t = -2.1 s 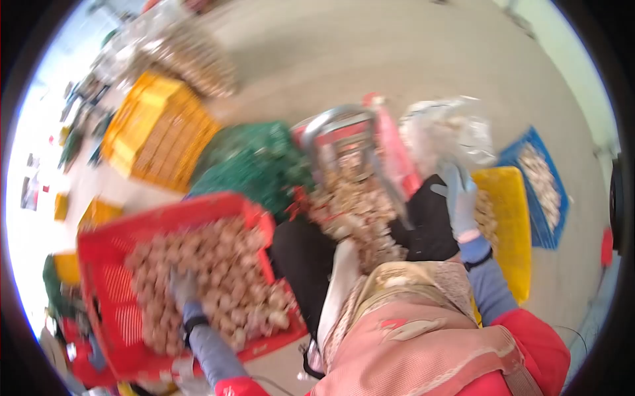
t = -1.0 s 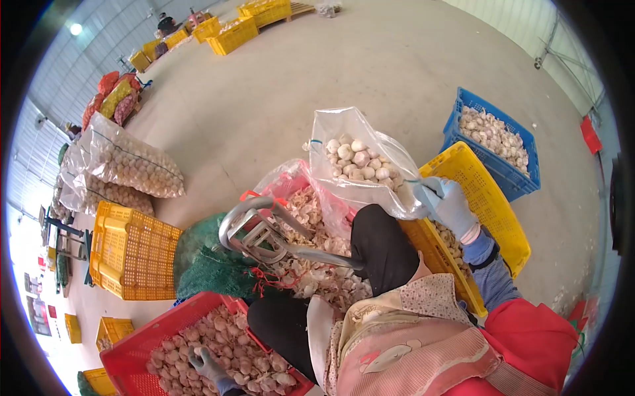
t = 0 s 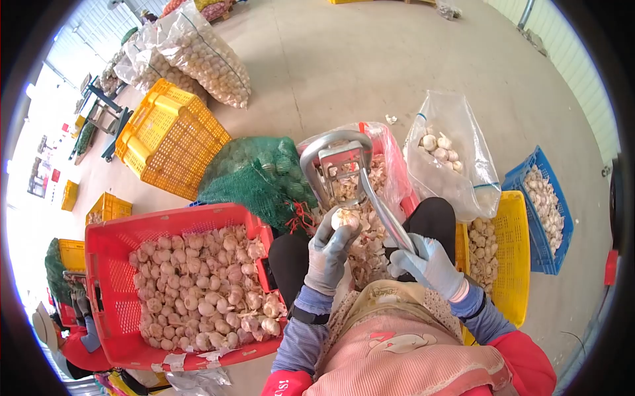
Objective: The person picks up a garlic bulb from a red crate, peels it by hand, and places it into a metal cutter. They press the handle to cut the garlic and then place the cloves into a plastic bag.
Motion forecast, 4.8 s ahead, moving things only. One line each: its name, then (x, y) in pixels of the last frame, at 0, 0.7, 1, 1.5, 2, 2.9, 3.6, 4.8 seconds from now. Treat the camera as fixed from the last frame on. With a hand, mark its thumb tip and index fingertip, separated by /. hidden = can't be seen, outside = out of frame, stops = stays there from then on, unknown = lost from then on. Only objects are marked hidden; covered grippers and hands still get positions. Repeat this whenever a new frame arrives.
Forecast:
garlic bulb: (345, 220) (350, 215) (365, 250) (377, 273) (345, 246) (368, 264) (387, 257) hidden
left hand: (347, 230)/(343, 208) (343, 217)/(351, 206) (353, 249)/(363, 239) (383, 283)/(378, 258) (350, 257)/(340, 226) (359, 255)/(362, 256) (368, 271)/(365, 253) (225, 271)/(220, 262)
right hand: (394, 255)/(389, 247) (384, 239)/(387, 231) (385, 265)/(389, 231) (391, 254)/(381, 264) (388, 229)/(385, 217) (368, 274)/(373, 241) (398, 242)/(374, 250) (438, 186)/(439, 168)

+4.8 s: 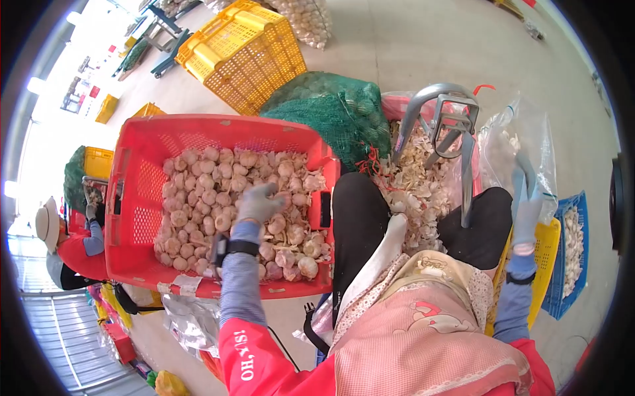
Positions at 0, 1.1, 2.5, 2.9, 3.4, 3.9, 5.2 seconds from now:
garlic bulb: hidden (443, 189) (402, 179) (440, 173) (443, 169) (459, 221) (442, 250)
left hand: (276, 196)/(272, 185) (453, 207)/(454, 181) (402, 194)/(391, 160) (440, 183)/(430, 159) (439, 174)/(441, 159) (453, 223)/(453, 221) (443, 264)/(447, 238)
right hand: (516, 174)/(520, 160) (463, 209)/(462, 204) (467, 215)/(462, 210) (471, 219)/(465, 213) (456, 217)/(462, 204) (473, 213)/(465, 207) (453, 232)/(445, 237)

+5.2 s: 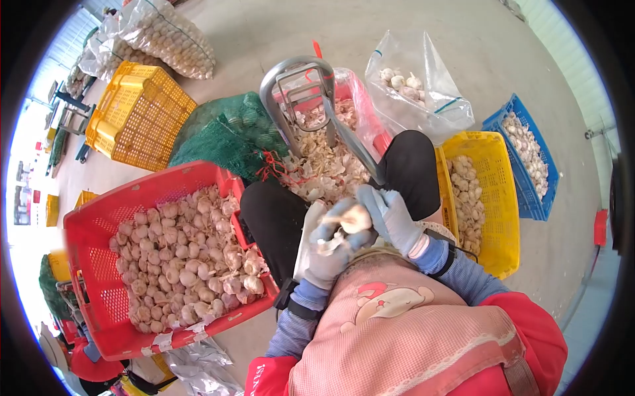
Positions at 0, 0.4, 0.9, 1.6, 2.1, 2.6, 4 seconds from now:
garlic bulb: (355, 219) (321, 200) (315, 147) (344, 202) (371, 152) hidden hidden
metal garlic cutter handle: (357, 148) (357, 148) (349, 133) (348, 139) (348, 139) (348, 139) (353, 133)
left hand: (355, 233)/(354, 205) (326, 205)/(315, 181) (325, 152)/(309, 140) (339, 204)/(338, 190) (353, 222)/(343, 201) (192, 236)/(189, 232) (325, 154)/(289, 128)
right hand: (357, 196)/(358, 204) (366, 165)/(373, 146) (362, 158)/(356, 158) (354, 206)/(344, 190) (382, 155)/(377, 117) (406, 92)/(405, 82) (363, 171)/(360, 166)

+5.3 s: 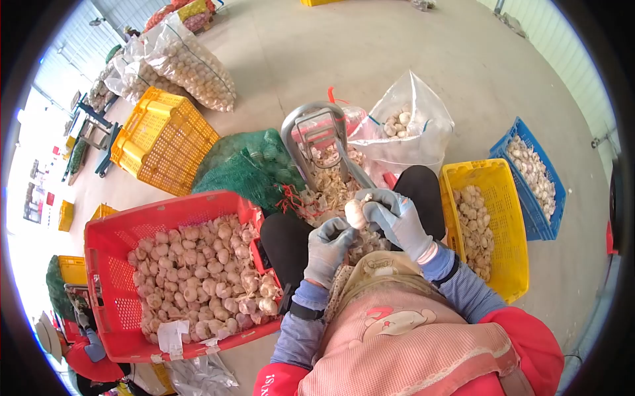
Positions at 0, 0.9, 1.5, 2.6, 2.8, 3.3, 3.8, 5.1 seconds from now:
garlic bulb: (358, 213) (337, 243) (458, 198) hidden hidden hidden hidden hidden
garlic bulb: hidden hidden hidden (325, 190) (333, 182) (334, 177) (359, 204) (342, 223)
left hand: (352, 232)/(351, 223) (342, 250)/(333, 220) (236, 234)/(236, 225) (329, 200)/(321, 179) (338, 187)/(335, 173) (335, 180)/(340, 174) (365, 220)/(357, 201) (338, 229)/(334, 208)
right hand: (366, 210)/(361, 197) (346, 231)/(344, 231) (476, 192)/(473, 191) (371, 205)/(368, 201) (370, 206)/(368, 201) (366, 202)/(370, 190) (365, 211)/(359, 198) (372, 212)/(367, 231)

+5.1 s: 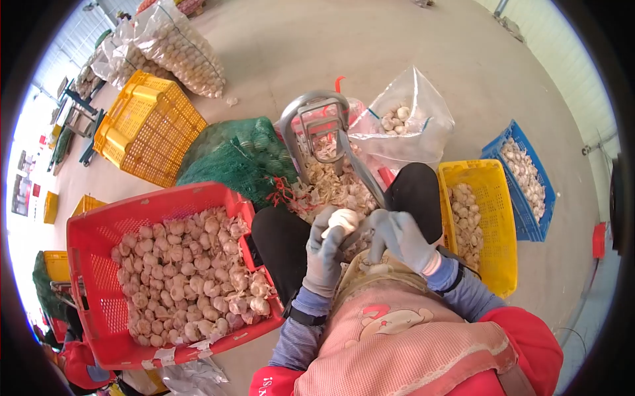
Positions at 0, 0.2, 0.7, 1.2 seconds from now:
garlic bulb: (343, 222) (327, 206) (332, 174) (334, 192)
left hand: (339, 229)/(333, 206) (321, 212)/(321, 197) (320, 178)/(334, 178) (329, 193)/(339, 187)
right hand: (377, 213)/(369, 231) (373, 189)/(380, 166) (376, 195)/(372, 198) (377, 197)/(382, 168)

